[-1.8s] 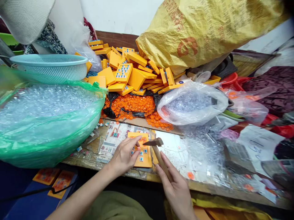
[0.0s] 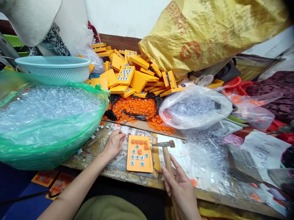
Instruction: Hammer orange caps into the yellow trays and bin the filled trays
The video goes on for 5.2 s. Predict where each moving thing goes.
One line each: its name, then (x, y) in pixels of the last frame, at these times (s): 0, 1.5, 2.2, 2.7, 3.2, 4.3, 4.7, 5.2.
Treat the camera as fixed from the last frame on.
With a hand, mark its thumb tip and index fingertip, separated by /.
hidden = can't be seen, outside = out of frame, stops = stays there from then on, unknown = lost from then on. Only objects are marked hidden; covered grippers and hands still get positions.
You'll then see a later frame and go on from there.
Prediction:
wooden-handled hammer: (168, 163) (171, 162) (160, 171) (169, 162) (170, 162) (158, 167) (160, 171) (164, 170)
orange cap: (125, 136) (133, 156) stops
orange cap: hidden (125, 131) (137, 157) stops
orange cap: hidden hidden hidden hidden (126, 135) (142, 159) stops
left hand: (122, 137)/(126, 139) (124, 132)/(127, 133) (137, 157)/(140, 147) (130, 126)/(133, 126) (125, 135)/(127, 136) (139, 159)/(142, 142) (139, 158)/(146, 142) (139, 158)/(143, 142)
right hand: (164, 166)/(170, 155) (166, 165)/(173, 154) (161, 182)/(157, 165) (164, 164)/(171, 153) (164, 164)/(171, 153) (164, 179)/(164, 162) (161, 183)/(158, 166) (166, 179)/(165, 164)

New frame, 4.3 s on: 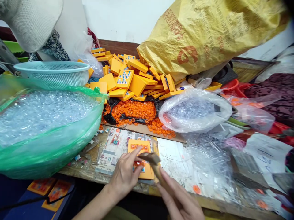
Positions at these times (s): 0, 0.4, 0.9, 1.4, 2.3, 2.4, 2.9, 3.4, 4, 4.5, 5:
wooden-handled hammer: (159, 175) (161, 178) (166, 177) (178, 169) (157, 182) (150, 182) (151, 183) (163, 153) (173, 188) stops
yellow tray: (141, 159) (141, 159) (141, 159) (141, 159) (141, 159) (141, 159) (141, 159) (142, 160) (143, 171) (148, 180) (147, 177)
orange cap: (142, 164) (142, 162) (143, 164) (152, 189) stops
orange cap: hidden hidden hidden hidden (131, 168) (132, 170) (132, 168) (139, 197) stops
clear plastic strip cover: hidden hidden hidden hidden hidden hidden hidden hidden hidden (190, 151) (146, 167)
left hand: (139, 164)/(142, 147) (140, 163)/(146, 147) (140, 163)/(143, 147) (131, 123)/(134, 123) (132, 169)/(133, 168) (132, 170)/(133, 169) (132, 172)/(129, 166) (135, 151)/(128, 142) (139, 160)/(141, 154) (141, 168)/(142, 159) (143, 166)/(143, 154)
right hand: (166, 187)/(165, 169) (163, 191)/(159, 172) (168, 186)/(166, 170) (172, 167)/(178, 158) (157, 192)/(154, 174) (154, 195)/(150, 176) (156, 193)/(154, 174) (159, 167)/(151, 156) (196, 158)/(189, 154) (191, 151)/(189, 147) (151, 169)/(147, 168)

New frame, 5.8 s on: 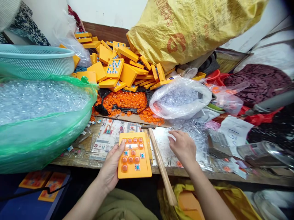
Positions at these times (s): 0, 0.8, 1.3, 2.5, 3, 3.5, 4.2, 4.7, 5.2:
yellow tray: (134, 155) (134, 149) (133, 148) (131, 144) (133, 151) (126, 144) (124, 152) (129, 148) (125, 157)
clear plastic strip cover: (171, 136) (133, 163) (131, 161) hidden hidden hidden hidden hidden hidden
left hand: (127, 143)/(130, 141) (140, 168)/(132, 141) (138, 160)/(131, 141) (138, 155)/(129, 142) (139, 163)/(127, 152) (132, 153)/(126, 139) (129, 161)/(126, 141) (122, 144)/(126, 137) (120, 144)/(127, 143)
right hand: (167, 137)/(164, 134) (143, 164)/(140, 166) (140, 155)/(149, 152) (143, 146)/(142, 142) (146, 151)/(148, 150) (142, 130)/(148, 124) (48, 104)/(49, 97) (126, 116)/(122, 116) (56, 118)/(56, 110)

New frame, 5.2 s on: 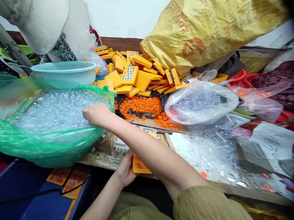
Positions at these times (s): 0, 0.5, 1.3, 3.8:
yellow tray: (143, 162) (147, 154) (148, 152) (77, 189)
left hand: (138, 148)/(144, 147) (137, 144)/(144, 141) (140, 147)/(142, 139) (78, 192)/(78, 185)
right hand: (83, 122)/(83, 115) (139, 130)/(132, 127) (146, 152)/(160, 138) (143, 157)/(145, 150)

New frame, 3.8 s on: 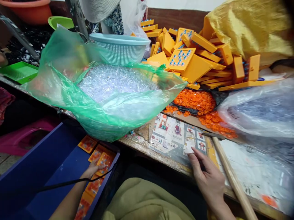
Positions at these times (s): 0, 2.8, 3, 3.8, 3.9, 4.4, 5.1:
wooden-handled hammer: (230, 172) (225, 156) (215, 146) (222, 153) (223, 154) (227, 159) (219, 156)
orange cap: hidden (180, 135) (187, 137) stops
left hand: (105, 164)/(105, 158) (183, 137)/(183, 131) (189, 139)/(189, 129) (185, 126)/(187, 119) (183, 116)/(186, 116) (183, 116)/(187, 118) (192, 136)/(196, 121)
right hand: (191, 156)/(191, 149) (233, 161)/(225, 154) (219, 149)/(214, 143) unknown

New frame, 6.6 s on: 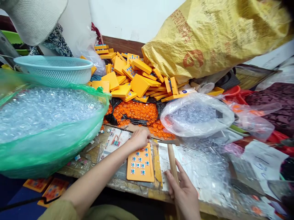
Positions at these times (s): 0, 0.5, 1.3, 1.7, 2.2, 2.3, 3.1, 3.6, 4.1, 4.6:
wooden-handled hammer: (173, 166) (174, 166) (168, 168) (172, 168) (167, 166) (165, 167) (163, 165) (167, 164) (172, 167) (174, 170)
left hand: (147, 140)/(151, 140) (142, 134)/(145, 138) (144, 147)/(145, 135) (143, 130)/(145, 129) (146, 151)/(150, 151) (146, 151)/(151, 146) (144, 151)/(151, 131) (144, 151)/(147, 130) (141, 129)/(145, 127) (140, 135)/(143, 133)
right hand: (166, 169)/(174, 160) (167, 170)/(176, 159) (167, 179)/(169, 165) (169, 180)/(172, 166) (167, 182)/(167, 167) (166, 182)/(166, 168) (165, 181)/(164, 166) (168, 182)/(166, 165) (168, 177)/(175, 165) (170, 179)/(177, 167)

